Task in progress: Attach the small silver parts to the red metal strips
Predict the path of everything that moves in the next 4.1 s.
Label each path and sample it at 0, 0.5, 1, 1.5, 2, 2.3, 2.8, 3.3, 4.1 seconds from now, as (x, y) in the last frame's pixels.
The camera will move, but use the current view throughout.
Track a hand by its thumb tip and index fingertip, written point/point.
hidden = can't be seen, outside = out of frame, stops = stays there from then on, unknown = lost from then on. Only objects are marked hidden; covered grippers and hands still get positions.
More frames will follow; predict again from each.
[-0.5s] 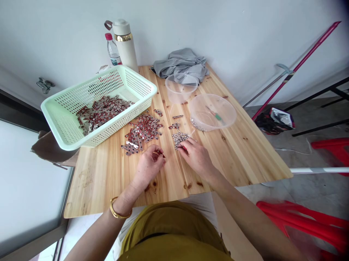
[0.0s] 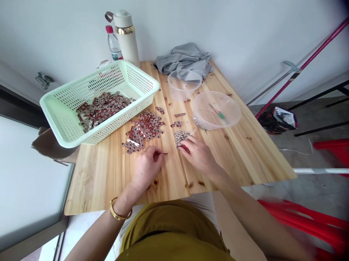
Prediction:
red-handled pick tool: (184, 147) (176, 144) (174, 146) (169, 149) (172, 155) (174, 154) (183, 153) (185, 148) (173, 151)
right hand: (181, 146)/(180, 149) (178, 145)/(178, 148) (175, 147)/(176, 150) (170, 150)/(170, 154) (176, 157)/(169, 153) (175, 157)/(169, 153) (180, 153)/(175, 147) (182, 148)/(182, 150) (170, 150)/(171, 153)

